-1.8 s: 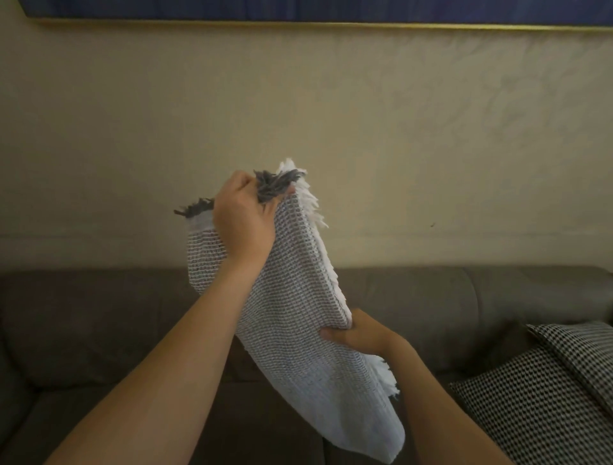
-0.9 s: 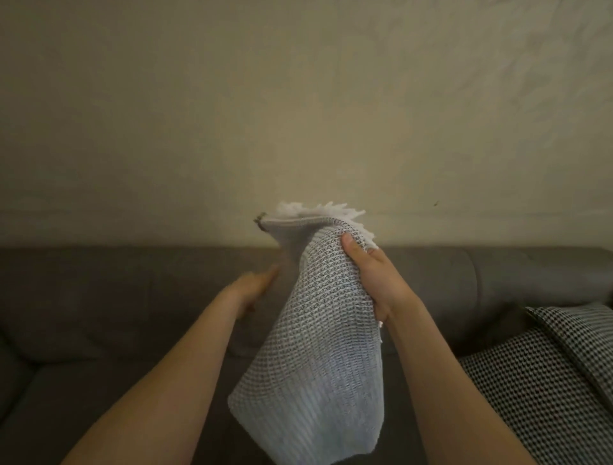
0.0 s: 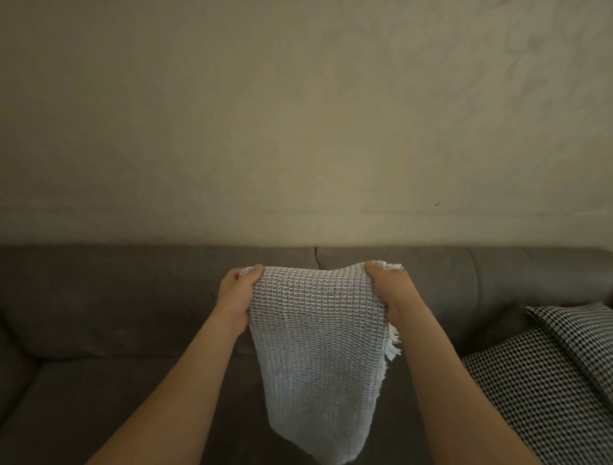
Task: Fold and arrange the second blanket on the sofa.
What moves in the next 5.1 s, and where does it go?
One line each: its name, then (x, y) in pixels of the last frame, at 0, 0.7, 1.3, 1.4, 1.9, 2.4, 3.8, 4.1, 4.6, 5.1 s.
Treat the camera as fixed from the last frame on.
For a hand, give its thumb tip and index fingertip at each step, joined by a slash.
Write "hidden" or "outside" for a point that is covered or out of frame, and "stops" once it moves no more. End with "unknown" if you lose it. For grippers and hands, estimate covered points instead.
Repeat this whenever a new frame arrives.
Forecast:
gray and white fringed woven blanket: (319, 345) (284, 326) (301, 339) (303, 340) (291, 320) (323, 341) (301, 309) (288, 331) (351, 400) (320, 392)
left hand: (263, 269)/(260, 274) (233, 241)/(242, 237) (277, 254)/(250, 246) (286, 285)/(262, 253) (261, 254)/(258, 254) (311, 282)/(299, 275) (281, 263)/(267, 261) (250, 261)/(231, 270) (314, 378)/(318, 291) (324, 335)/(318, 332)
right hand: (366, 264)/(367, 275) (345, 295)/(358, 258) (343, 291)/(346, 256) (342, 290)/(352, 256) (348, 299)/(363, 300) (316, 250)/(333, 244) (314, 332)/(325, 301) (335, 335)/(335, 329) (331, 323)/(337, 327) (333, 313)/(333, 297)

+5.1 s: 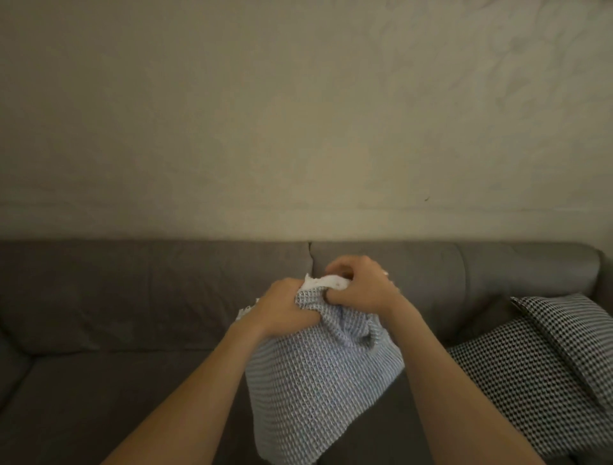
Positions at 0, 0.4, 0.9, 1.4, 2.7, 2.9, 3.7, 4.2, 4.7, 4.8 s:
gray and white fringed woven blanket: (314, 369) (294, 343) (285, 354) (283, 348) (282, 352) (280, 352) (279, 352) (278, 352) (286, 361) (286, 362)
left hand: (318, 316)/(313, 313) (295, 305)/(287, 304) (292, 327)/(281, 318) (282, 309)/(275, 309) (305, 317)/(284, 317) (295, 316)/(279, 315) (284, 313)/(269, 314) (291, 309)/(275, 309) (314, 327)/(293, 316) (312, 322)/(291, 313)
right hand: (327, 296)/(326, 282) (339, 285)/(339, 297) (360, 254)/(366, 256) (324, 310)/(328, 321) (356, 270)/(344, 241) (355, 264)/(348, 250) (346, 282)/(356, 273) (340, 282)/(338, 289) (359, 254)/(375, 274) (348, 268)/(367, 293)

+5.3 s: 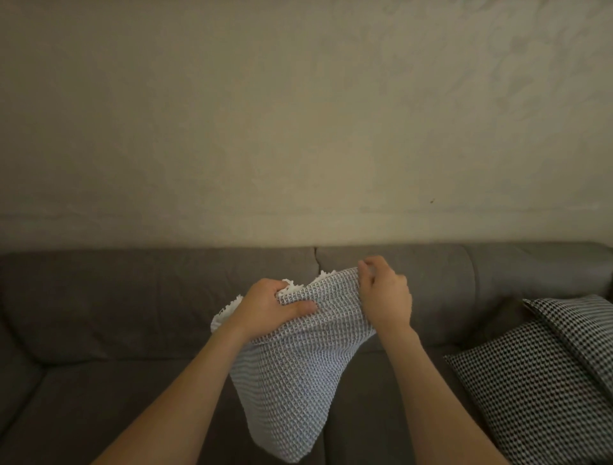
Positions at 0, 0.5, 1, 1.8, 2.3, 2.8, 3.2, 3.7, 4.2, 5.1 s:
gray and white fringed woven blanket: (295, 360) (290, 370) (317, 371) (310, 382) (282, 358) (304, 339) (287, 339) (294, 337) (269, 336) (261, 306)
left hand: (318, 305)/(292, 313) (327, 314)/(308, 319) (280, 362)/(275, 346) (290, 345)/(270, 323) (296, 331)/(279, 319) (272, 297)/(256, 283) (256, 290)/(264, 270) (259, 248)/(274, 261) (267, 295)/(265, 260) (237, 265)/(253, 273)
right hand: (366, 265)/(365, 266) (305, 354)/(300, 305) (320, 351)/(323, 335) (334, 366)/(338, 354) (345, 322)/(341, 310) (320, 338)/(325, 315) (281, 321)/(299, 307) (295, 297)/(304, 282) (317, 290)/(303, 292) (285, 280)/(298, 287)

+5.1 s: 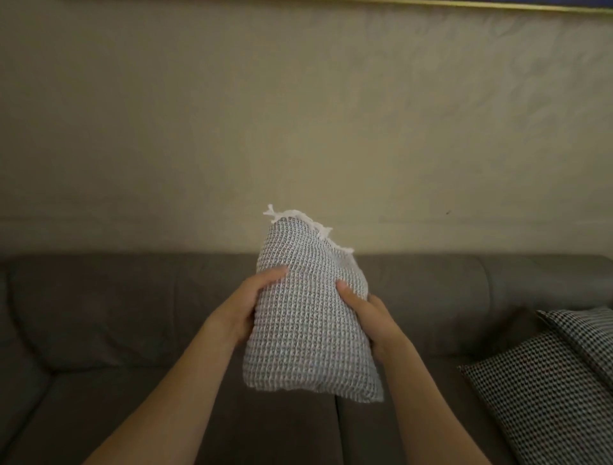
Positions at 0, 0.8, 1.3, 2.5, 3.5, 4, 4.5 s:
gray and white fringed woven blanket: (309, 312) (319, 294) (310, 302) (168, 359) outside outside outside
left hand: (291, 270)/(301, 278) (298, 282)/(316, 275) (277, 274)/(289, 281) (137, 324)/(134, 316) outside outside outside
right hand: (335, 286)/(339, 294) (353, 268)/(338, 287) (340, 293)/(334, 287) (193, 340)/(201, 320) outside outside outside

